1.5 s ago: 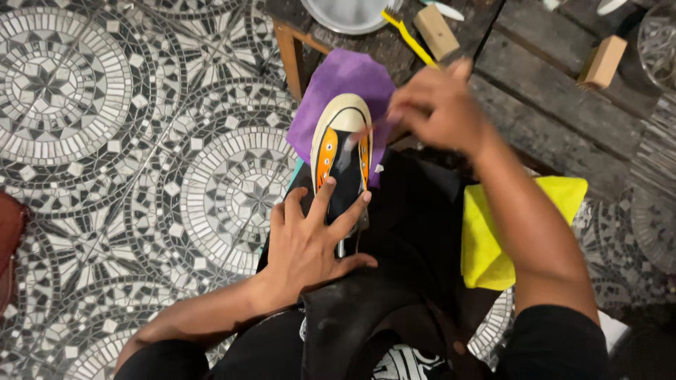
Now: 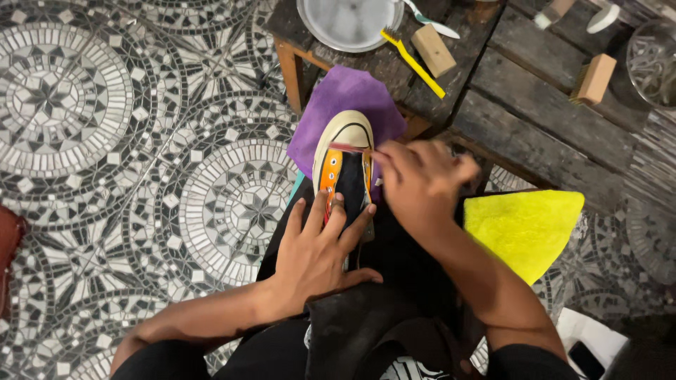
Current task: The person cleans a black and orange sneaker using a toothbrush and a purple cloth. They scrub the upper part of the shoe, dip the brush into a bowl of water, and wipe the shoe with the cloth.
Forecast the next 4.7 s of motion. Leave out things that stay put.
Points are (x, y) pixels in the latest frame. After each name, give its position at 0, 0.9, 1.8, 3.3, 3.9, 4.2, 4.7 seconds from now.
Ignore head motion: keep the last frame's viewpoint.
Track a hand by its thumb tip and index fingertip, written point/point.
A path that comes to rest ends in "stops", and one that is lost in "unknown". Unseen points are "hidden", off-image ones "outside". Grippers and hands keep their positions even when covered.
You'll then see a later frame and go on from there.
red toothbrush: (372, 153) (396, 140) (379, 138) (355, 145) (346, 147) (351, 144) (378, 133)
right hand: (374, 149)/(384, 152) (407, 138)/(411, 136) (372, 131)/(378, 134) (350, 145)/(356, 144) (346, 145)/(349, 140) (345, 137)/(360, 135) (382, 119)/(387, 126)

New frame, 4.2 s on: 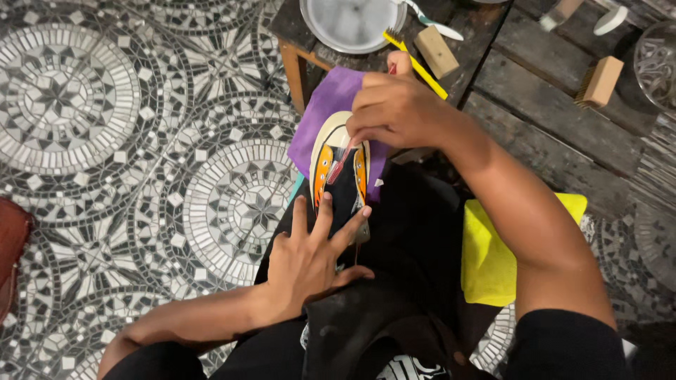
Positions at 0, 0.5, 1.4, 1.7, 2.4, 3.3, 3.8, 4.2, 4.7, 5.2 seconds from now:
red toothbrush: (351, 146) (378, 135) (373, 142) (381, 154) (391, 151) (399, 141) (404, 140) (390, 156) (394, 135) (404, 129)
left hand: (374, 276)/(368, 207) (379, 275)/(372, 207) (381, 281)/(373, 206) (382, 281)/(377, 206) (381, 278)/(377, 205) (382, 270)/(384, 200) (381, 266)/(386, 199) (378, 270)/(382, 200) (378, 261)/(381, 196) (334, 148)/(358, 124)
right hand: (345, 139)/(360, 136) (382, 121)/(387, 128) (377, 137)/(379, 140) (394, 149)/(397, 159) (400, 147)/(400, 150) (408, 139)/(411, 143) (409, 133)/(414, 136) (394, 145)/(398, 152) (395, 123)/(404, 129) (401, 130)/(411, 121)

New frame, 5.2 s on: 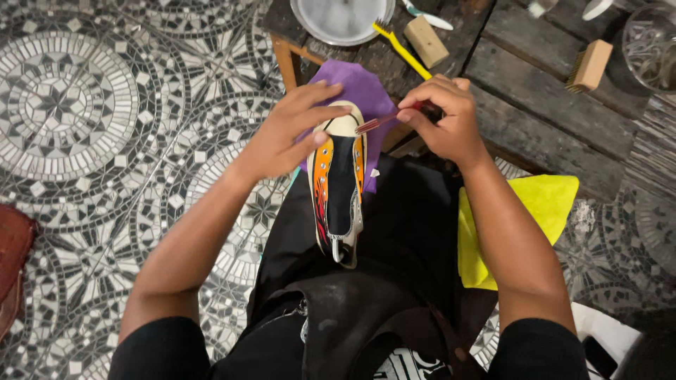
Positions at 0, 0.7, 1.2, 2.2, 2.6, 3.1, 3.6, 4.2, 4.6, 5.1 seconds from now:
black and orange sneaker: (337, 184) (347, 177) (347, 171) (338, 181) (341, 175) (342, 182) (346, 182) stops
red toothbrush: (394, 115) outside outside hidden hidden (481, 40) (394, 195) (393, 227) (421, 219) (397, 240)
left hand: (325, 134)/(348, 111) (314, 84)/(375, 103) (315, 84)/(374, 101) (328, 95)/(367, 108) (349, 179)/(330, 154) (331, 253)/(334, 248) (333, 230)/(326, 176) (356, 119)/(360, 113) (351, 117)/(354, 112) (352, 121)/(364, 122)
right hand: (392, 116)/(401, 107) outside outside (506, 4)/(492, 7) (528, 9)/(508, 8) (467, 52)/(462, 56) (351, 253)/(386, 223) (354, 254)/(385, 253) (373, 245)/(404, 245) (360, 260)/(397, 265)

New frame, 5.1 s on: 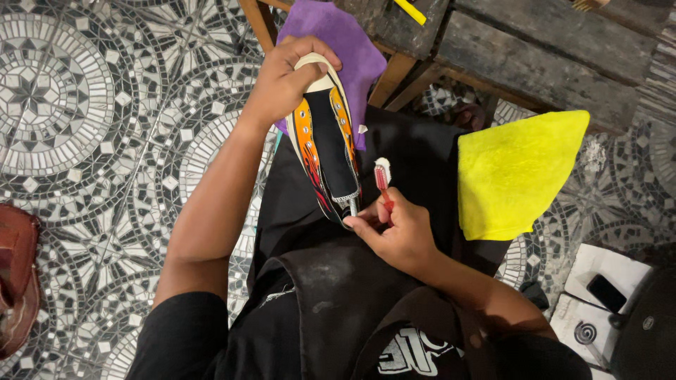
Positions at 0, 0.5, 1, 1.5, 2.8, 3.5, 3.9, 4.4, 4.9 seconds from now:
black and orange sneaker: (325, 139) (325, 136) (323, 144) (322, 133) (315, 179) (331, 201) (321, 229) (324, 225) (327, 225)
red toothbrush: (386, 196) (409, 174) (387, 192) (391, 151) (401, 167) (400, 177) (399, 184) (390, 170) (378, 179)
left hand: (323, 67)/(337, 67) (340, 206)/(318, 197) (330, 203)/(321, 200) (327, 197)/(318, 200) (312, 92)/(316, 104) (333, 88)/(341, 94) (330, 102)/(347, 133) (342, 125)/(342, 131) (348, 118)/(344, 126)
right hand: (349, 221)/(387, 222) (368, 200)/(393, 190) (368, 179)/(386, 192) (390, 175)/(395, 164) (366, 208)/(359, 182) (397, 200)/(381, 205) (399, 191)/(389, 163) (406, 162)/(397, 154) (403, 167)/(393, 175)

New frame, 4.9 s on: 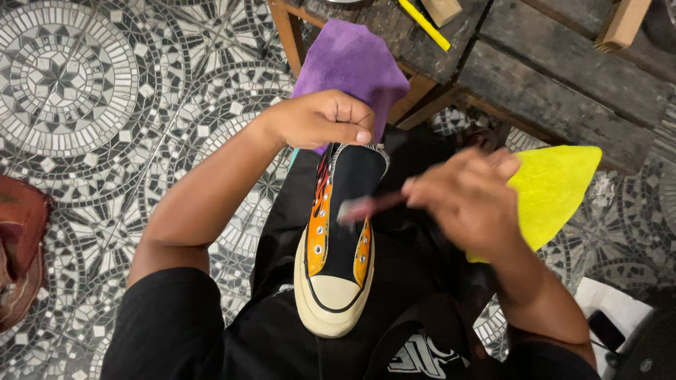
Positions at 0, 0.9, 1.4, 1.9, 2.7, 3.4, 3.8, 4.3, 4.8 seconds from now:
red toothbrush: (393, 198) (401, 172) (403, 185) (378, 197) (383, 178) (377, 188) (382, 198) (382, 171) (385, 173)
left hand: (368, 136)/(364, 143) (370, 144)/(364, 151) (375, 156)/(368, 161) (364, 156)/(365, 159) (358, 151)/(363, 152) (363, 150)/(362, 157) (364, 152)/(355, 160) (369, 151)/(368, 157) (376, 155)/(366, 160)
right hand: (418, 189)/(409, 196) (414, 166)/(414, 167) (413, 176)/(412, 171) (391, 187)/(383, 190) (406, 166)/(397, 172) (406, 171)/(395, 171) (393, 187)/(395, 184) (378, 215)/(362, 207) (394, 169)/(394, 161)

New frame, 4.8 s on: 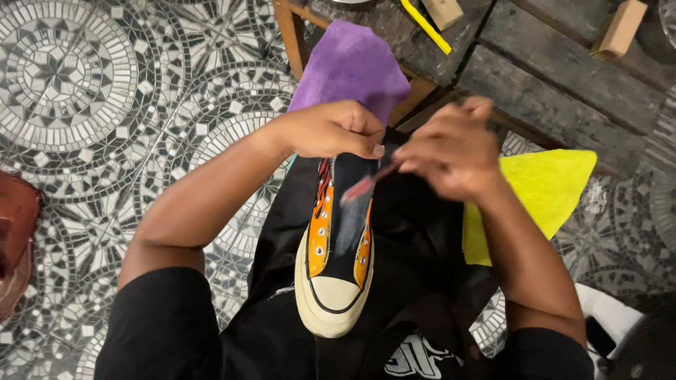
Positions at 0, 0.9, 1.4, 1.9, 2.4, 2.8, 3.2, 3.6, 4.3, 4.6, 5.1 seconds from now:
black and orange sneaker: (337, 239) (342, 239) (336, 233) (334, 233) (337, 232) (337, 233) (339, 226) (339, 225) (339, 238) stops
red toothbrush: (388, 170) (556, 2) outside outside outside outside outside outside (403, 162) (387, 170) (383, 188)
left hand: (378, 152)/(369, 158) (355, 149)/(347, 152) (357, 143)/(349, 147) (356, 144)/(349, 147) (358, 142)/(360, 145) (353, 143)/(352, 147) (355, 144)/(357, 149) (355, 142)/(355, 147) (370, 152)/(356, 150) (370, 151)/(360, 152) (359, 149)/(360, 151)
right hand: (397, 166)/(397, 158) (574, 15)/(559, 22) outside outside outside outside outside outside (420, 152)/(421, 141) (399, 159)/(398, 161) (400, 168)/(397, 179)

